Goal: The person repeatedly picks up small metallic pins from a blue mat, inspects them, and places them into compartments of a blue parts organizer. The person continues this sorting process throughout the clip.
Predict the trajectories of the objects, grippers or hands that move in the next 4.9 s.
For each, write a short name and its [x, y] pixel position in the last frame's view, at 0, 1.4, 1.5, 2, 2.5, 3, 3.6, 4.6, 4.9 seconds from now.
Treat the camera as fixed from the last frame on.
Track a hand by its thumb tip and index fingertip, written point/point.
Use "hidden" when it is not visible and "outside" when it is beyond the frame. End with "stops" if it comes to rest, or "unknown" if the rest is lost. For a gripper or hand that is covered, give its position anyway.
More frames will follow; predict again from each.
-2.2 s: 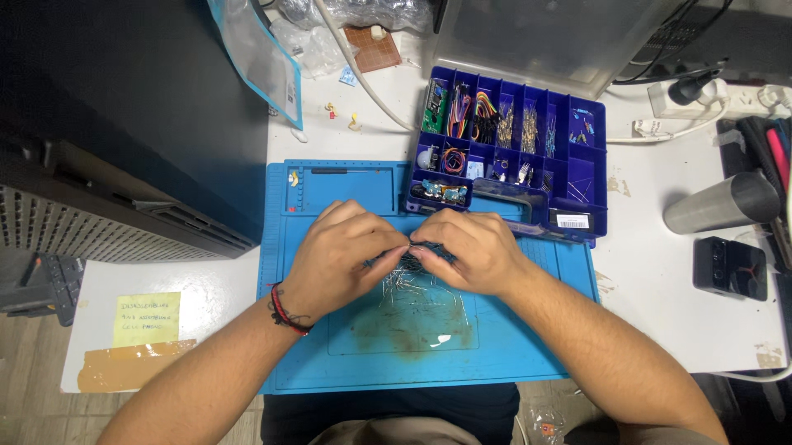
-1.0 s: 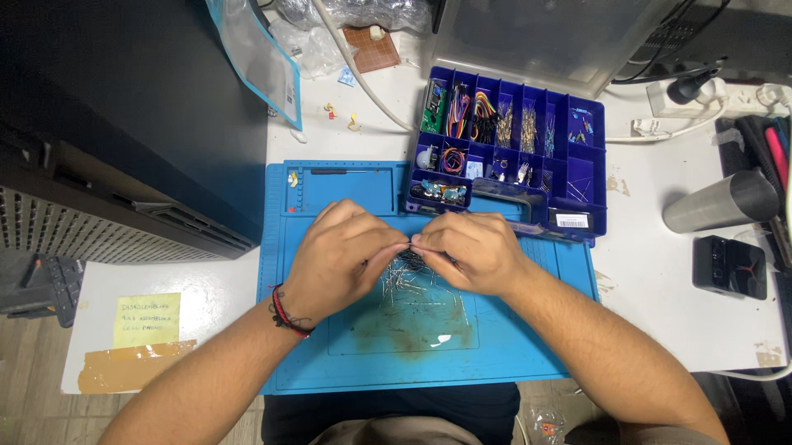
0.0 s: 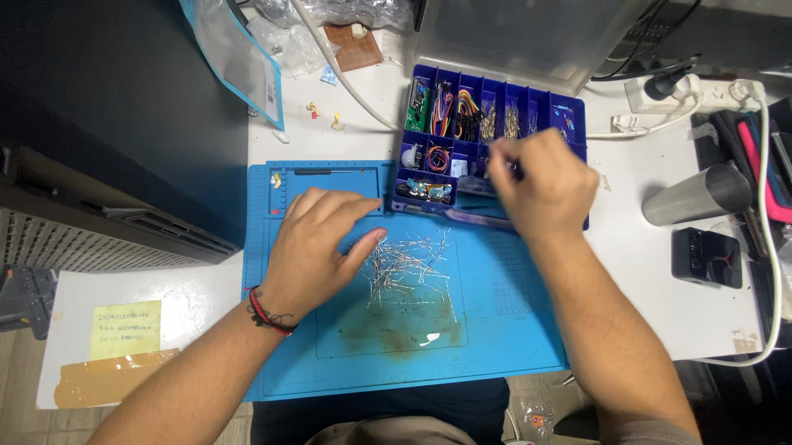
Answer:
left hand: [378, 232]/[380, 204] [325, 280]/[309, 285] [327, 285]/[314, 283] [326, 278]/[314, 277] [320, 275]/[308, 284] [315, 273]/[309, 288] [358, 257]/[354, 263] [388, 273]/[386, 272] [390, 273]/[391, 255]
right hand: [502, 142]/[506, 152] [403, 256]/[403, 250] [399, 259]/[402, 254] [401, 260]/[401, 253] [401, 259]/[401, 254] [400, 261]/[400, 255] [398, 255]/[387, 237] [399, 259]/[399, 260] [403, 255]/[397, 255]

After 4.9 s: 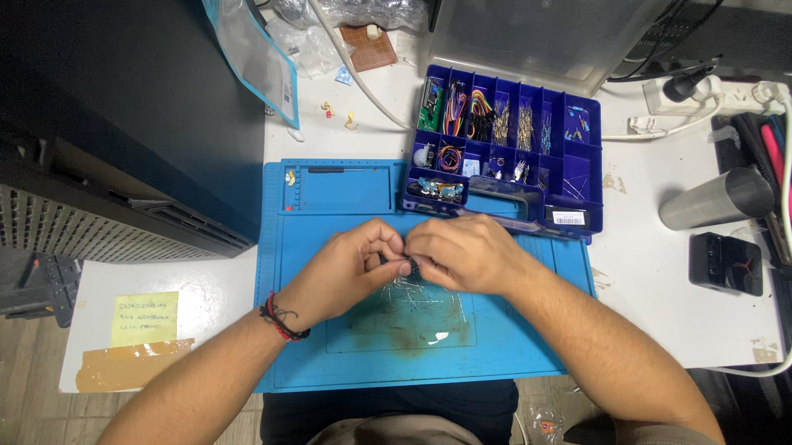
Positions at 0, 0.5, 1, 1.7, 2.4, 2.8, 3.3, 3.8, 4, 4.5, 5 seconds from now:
small wire-lead resistor: [407, 257] [405, 250] [405, 242] [404, 241] [469, 169] [540, 126] hidden hidden hidden hidden hidden
left hand: [400, 270]/[401, 253] [392, 262]/[392, 240] [392, 248]/[405, 242] [392, 245]/[397, 242] [386, 235]/[384, 218] [389, 239]/[387, 231] [388, 244]/[387, 237] [360, 239]/[379, 238] [362, 245]/[381, 236] [377, 258]/[372, 242] [370, 254]/[364, 258]
right hand: [413, 252]/[407, 252] [412, 247]/[409, 243] [414, 240]/[411, 242] [413, 239]/[411, 241] [479, 161]/[480, 174] [544, 126]/[548, 124] [544, 128]/[545, 125] [540, 116]/[542, 103] [503, 158]/[501, 146] [431, 239]/[430, 231] [426, 245]/[424, 237]

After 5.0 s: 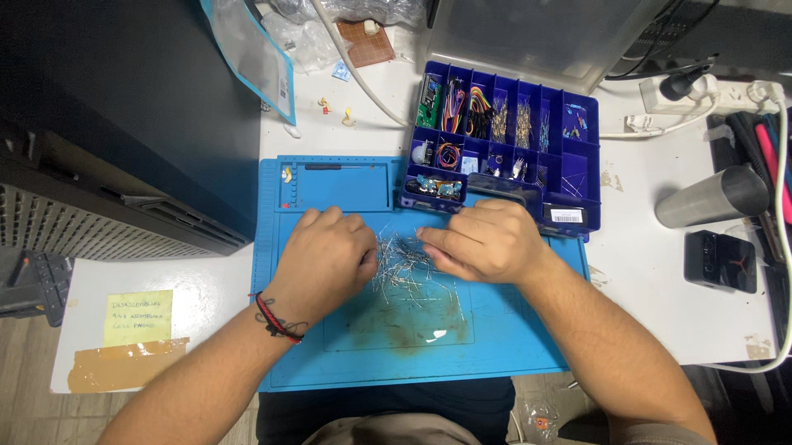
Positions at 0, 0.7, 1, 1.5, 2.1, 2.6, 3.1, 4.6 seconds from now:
small wire-lead resistor: hidden [405, 247] [406, 246] [405, 245] [404, 242] [399, 227] [402, 239] [418, 218]
left hand: [368, 252]/[362, 256] [395, 251]/[399, 252] [392, 253]/[397, 249] [393, 245]/[400, 244] [394, 244]/[405, 239] [379, 227]/[392, 223] [391, 241]/[399, 238] [388, 232]/[391, 217]
right hand: [425, 242]/[423, 235] [408, 248]/[407, 247] [411, 241]/[414, 242] [409, 243]/[413, 243] [411, 240]/[412, 242] [431, 228]/[429, 227] [407, 242]/[407, 237] [427, 217]/[431, 215]

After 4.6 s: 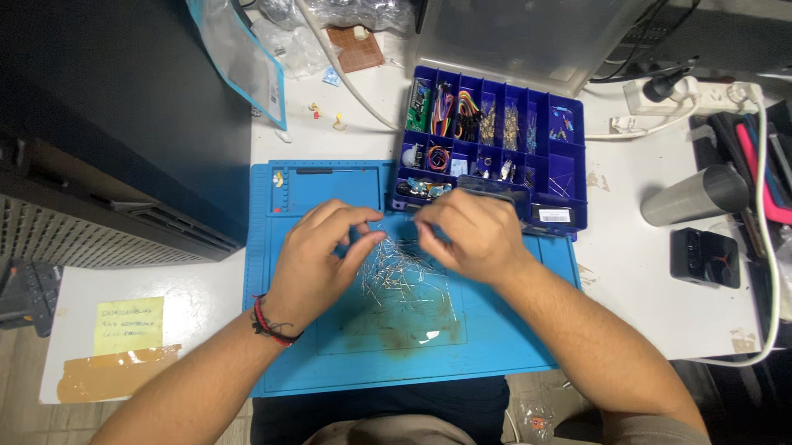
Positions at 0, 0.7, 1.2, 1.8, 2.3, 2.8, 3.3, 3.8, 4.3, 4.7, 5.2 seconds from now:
small wire-lead resistor: [408, 220] [533, 122] hidden hidden hidden hidden hidden hidden hidden hidden hidden
small wire-lead resistor: hidden hidden hidden hidden hidden hidden hidden [380, 250] [385, 234] [391, 238] [396, 242]
left hand: [379, 235]/[382, 220] [381, 241]/[389, 227] [371, 248]/[383, 234] [379, 278]/[381, 247] [368, 265]/[364, 258] [368, 264]/[364, 258] [371, 266]/[365, 258] [367, 259]/[365, 255] [366, 240]/[369, 237] [378, 242]/[386, 238] [387, 247]/[392, 240]
right hand: [418, 220]/[421, 217] [538, 126]/[537, 117] [521, 140]/[509, 126] [504, 151]/[491, 146] [406, 255]/[401, 249] [397, 259]/[389, 249] [392, 257]/[394, 257] [392, 252]/[407, 255] [400, 248]/[405, 237] [400, 238]/[398, 233] [404, 241]/[404, 243]

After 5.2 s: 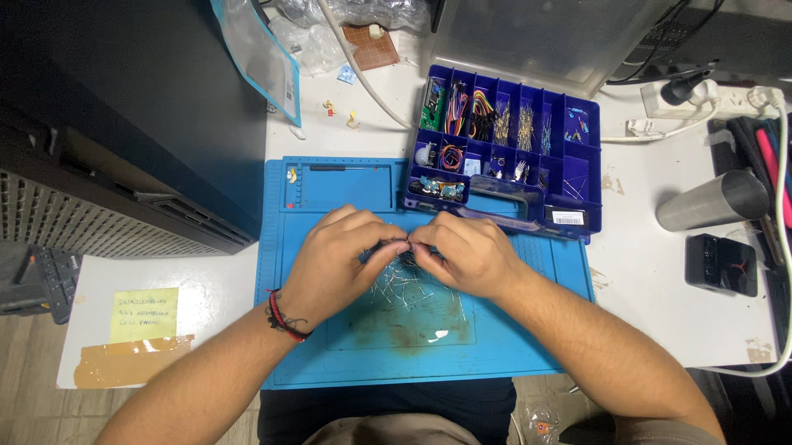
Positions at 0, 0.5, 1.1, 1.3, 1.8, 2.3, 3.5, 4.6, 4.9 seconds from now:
left hand: [400, 244]/[405, 237] [394, 240]/[403, 236] [379, 232]/[390, 231] [385, 231]/[392, 226] [397, 247]/[400, 240] [390, 244]/[403, 238] [372, 253]/[366, 233] [391, 249]/[391, 236] [402, 252]/[401, 230]
right hand: [416, 239]/[417, 241] [414, 235]/[411, 236] [435, 222]/[425, 223] [422, 231]/[420, 219] [414, 234]/[413, 237] [416, 233]/[416, 238] [502, 159]/[496, 146] [407, 249]/[403, 232] [412, 244]/[413, 240]

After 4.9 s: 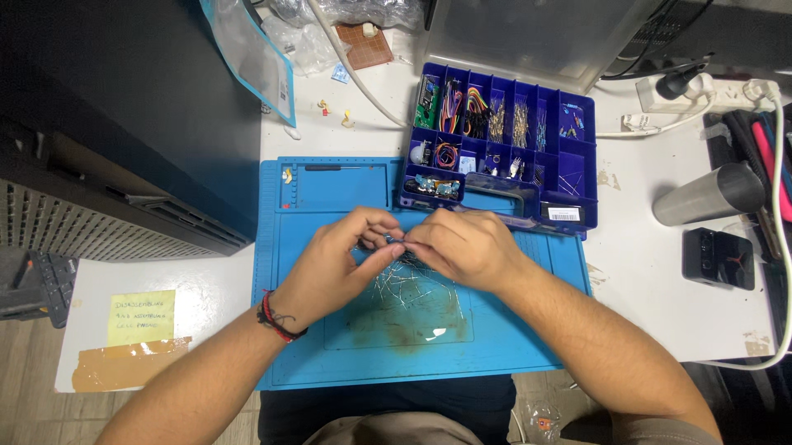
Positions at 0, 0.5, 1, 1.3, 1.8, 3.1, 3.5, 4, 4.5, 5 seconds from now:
small wire-lead resistor: [401, 241] [404, 237] [402, 239] [403, 239] [404, 234] [407, 251] [403, 238] [534, 124] hidden hidden
left hand: [398, 250]/[396, 228] [396, 243]/[402, 237] [392, 242]/[400, 240] [393, 242]/[401, 240] [396, 249]/[399, 232] [399, 251]/[405, 251] [396, 243]/[399, 243] [377, 219]/[380, 219] [342, 223]/[360, 214] [351, 256]/[348, 255]
right hand: [407, 243]/[408, 238] [407, 237]/[410, 235] [409, 237]/[411, 234] [411, 237]/[415, 237] [412, 236]/[415, 237] [412, 249]/[410, 250] [414, 232]/[411, 236] [539, 134]/[540, 125] [537, 122]/[538, 123] [458, 184]/[462, 185]

